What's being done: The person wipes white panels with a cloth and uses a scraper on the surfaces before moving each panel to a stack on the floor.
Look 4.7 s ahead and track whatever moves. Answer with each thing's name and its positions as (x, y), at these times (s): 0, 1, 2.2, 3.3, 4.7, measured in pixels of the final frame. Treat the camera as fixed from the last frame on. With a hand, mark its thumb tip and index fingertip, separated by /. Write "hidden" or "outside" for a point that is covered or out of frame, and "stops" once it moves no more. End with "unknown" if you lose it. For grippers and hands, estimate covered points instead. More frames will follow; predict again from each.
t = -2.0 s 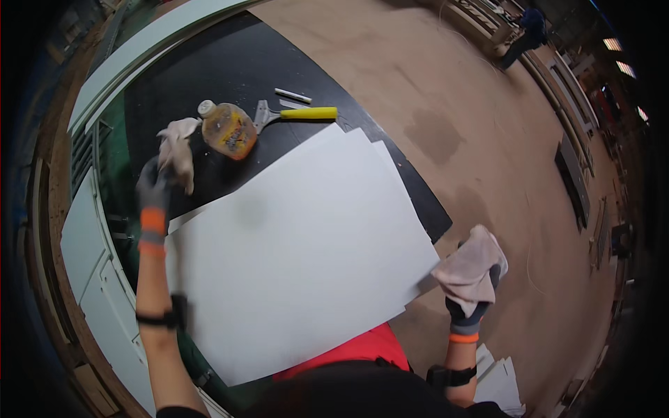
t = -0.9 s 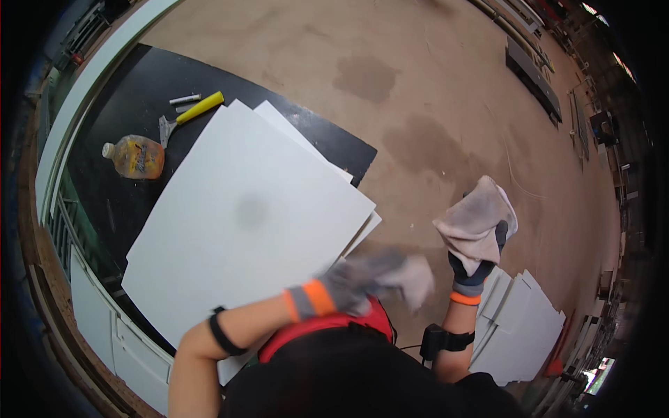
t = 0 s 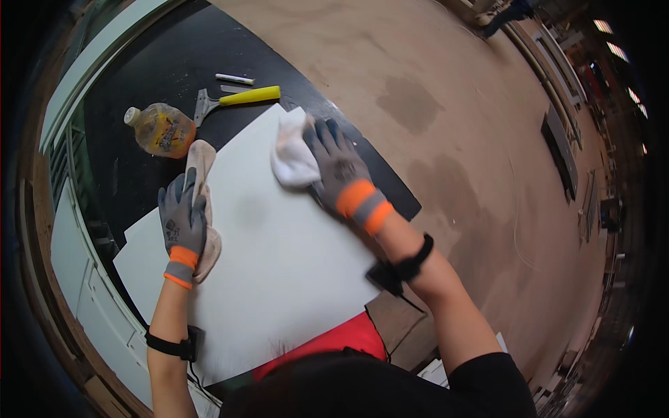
beige cloth: (204, 209) (187, 207) (152, 294) (228, 371) (148, 239)
white cloth: (295, 155) (447, 289) (290, 127) (204, 187) (218, 370)
left hand: (198, 198)/(192, 172) (181, 191)/(176, 174) (146, 295)/(132, 284) (204, 379)/(208, 370) (128, 232)/(117, 213)
right hand: (314, 175)/(313, 129) (456, 298)/(444, 285) (287, 147)/(299, 101) (198, 212)/(187, 171) (231, 385)/(209, 373)

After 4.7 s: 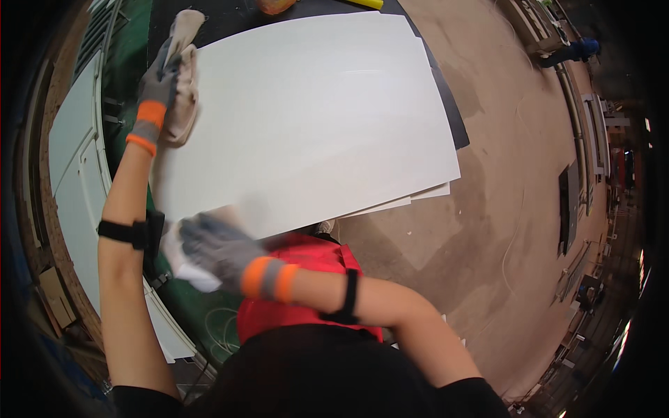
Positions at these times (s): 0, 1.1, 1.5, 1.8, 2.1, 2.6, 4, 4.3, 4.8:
beige cloth: (184, 84) (212, 22) stops
white cloth: (199, 251) (254, 218) (493, 186) (390, 151) (368, 36) (424, 158) outside stops
yellow-handled scraper: (361, 2) (361, 2) (361, 2) (361, 2) (361, 2) (361, 2) (325, 5) outside (497, 147)
left hand: (168, 68)/(165, 48) (262, 17)/outside (295, 36)/(294, 19) (281, 38)/(281, 19) (277, 44)/(276, 23) (283, 46)/(282, 25) (285, 49)/(280, 29) (288, 50)/(282, 28) (272, 50)/(272, 27)
right hand: (209, 272)/(189, 246) (253, 229)/(242, 200) (492, 195)/(488, 191) (393, 180)/(393, 134) (377, 60)/(376, 27) (423, 180)/(430, 142) (332, 10)/(339, 1) outside (500, 135)/(498, 134)

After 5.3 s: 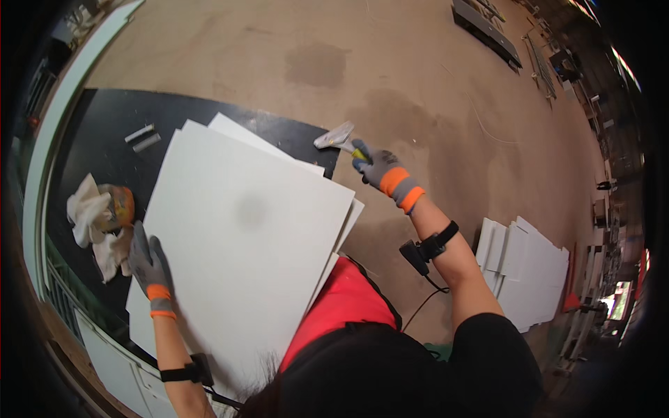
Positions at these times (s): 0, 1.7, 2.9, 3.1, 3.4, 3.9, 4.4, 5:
yellow-handled scraper: (355, 153) (323, 217) (301, 173) (286, 165) (254, 150) (157, 91) (145, 156) (145, 152)
left hand: (150, 240)/(136, 225) (144, 244)/(131, 231) (153, 240)/(139, 226) (154, 241)/(138, 226) (156, 242)/(141, 227) (159, 243)/(141, 227) (160, 240)/(140, 226) (149, 361)/(149, 360)
right hand: (357, 162)/(356, 143) (346, 221)/(320, 196) (318, 180)/(295, 164) (301, 169)/(279, 155) (267, 151)/(249, 142) (163, 99)/(156, 91) (148, 151)/(137, 140) (373, 177)/(369, 167)

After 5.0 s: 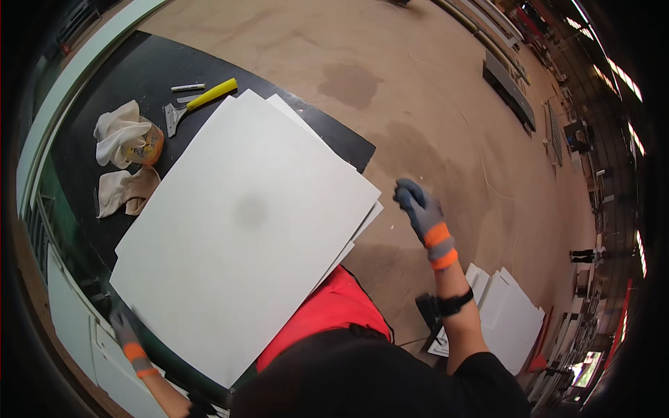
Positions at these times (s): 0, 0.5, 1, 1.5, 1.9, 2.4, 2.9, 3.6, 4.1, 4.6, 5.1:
plain white panel: (240, 230) (238, 245) (290, 200) (425, 301) (425, 366) (496, 373) (524, 338) (507, 332) (504, 329) (504, 329) hidden
left hand: (119, 308)/(118, 307) (159, 325)/(171, 332) (96, 261)/(104, 247) (377, 152)/(363, 156) (425, 282)/(406, 270) (432, 272)/(427, 271) (402, 293)/(396, 296) (420, 321)/(412, 324) (411, 338)/(405, 341) (417, 335)/(414, 332) (369, 364)/(367, 359)
right hand: (402, 192)/(398, 184) (325, 147)/(340, 159) (449, 249)/(434, 239) (431, 385)/(425, 381) (456, 416)/(450, 409) (492, 395)/(488, 390) (524, 355)/(522, 352) (501, 357)/(499, 355) (469, 368)/(465, 367) (444, 324)/(443, 324) (444, 287)/(439, 285)

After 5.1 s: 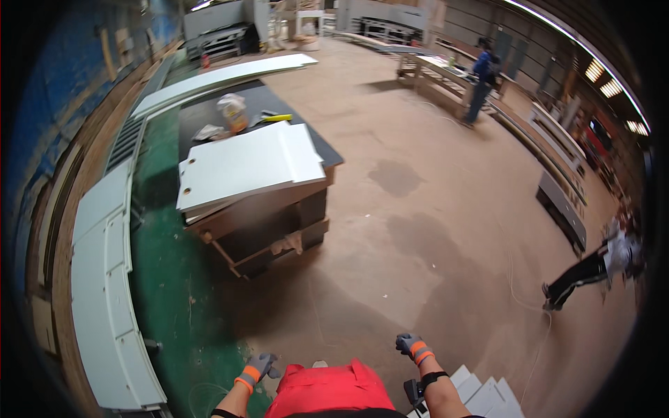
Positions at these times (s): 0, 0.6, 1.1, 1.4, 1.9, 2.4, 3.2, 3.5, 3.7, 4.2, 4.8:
beige cloth: (210, 133) (210, 133) (210, 133) (215, 141) (223, 152) (244, 160) (252, 162) (231, 155) stops
yellow-handled scraper: (273, 118) (273, 118) (273, 118) (274, 130) (290, 115) (352, 171) (316, 178) (286, 190) (289, 195) (291, 179) (289, 168)
white panel with round holes: (240, 167) (242, 177) (251, 186) stops
left hand: (273, 359)/(277, 359) (186, 197)/(181, 192) (219, 144)/(208, 135) (226, 150)/(224, 147) (217, 167)/(216, 152) (255, 167)/(247, 149) (249, 159)/(262, 152) (231, 147)/(232, 138) stops
right hand: (399, 338)/(397, 337) (327, 163)/(329, 156) (269, 131)/(271, 121) (275, 131)/(276, 133) (295, 125)/(295, 119) (350, 176)/(358, 174) (315, 193)/(334, 176) (286, 205)/(301, 194) (290, 209)/(303, 197) (296, 188)/(305, 179) (295, 177)/(302, 171)

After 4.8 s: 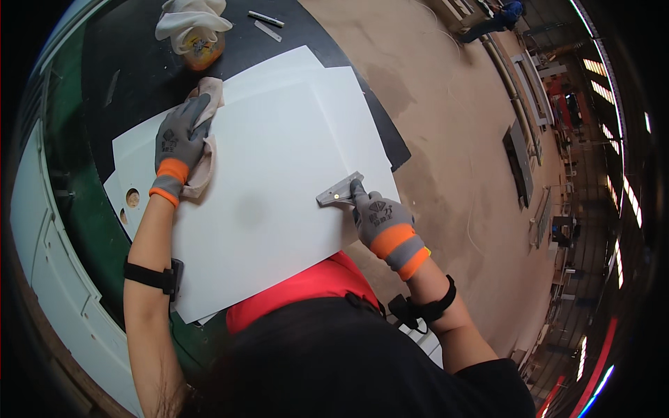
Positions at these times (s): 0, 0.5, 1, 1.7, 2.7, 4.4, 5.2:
beige cloth: (207, 138) (206, 142) (205, 140) (162, 276) (163, 264) (167, 340) (232, 350)
yellow-handled scraper: (350, 196) (331, 144) (319, 104) (319, 101) (166, 140) (372, 208) (257, 261)
left hand: (200, 123)/(205, 97) (202, 127)/(202, 101) (197, 131)/(200, 107) (144, 271)/(127, 262) (164, 268)/(138, 250) (153, 335)/(143, 328) (218, 355)/(207, 351)
right hand: (360, 215)/(360, 186) (343, 157)/(343, 135) (332, 111)/(324, 94) (331, 106)/(313, 100) (179, 136)/(176, 133) (390, 204)/(371, 206) (274, 255)/(252, 261)

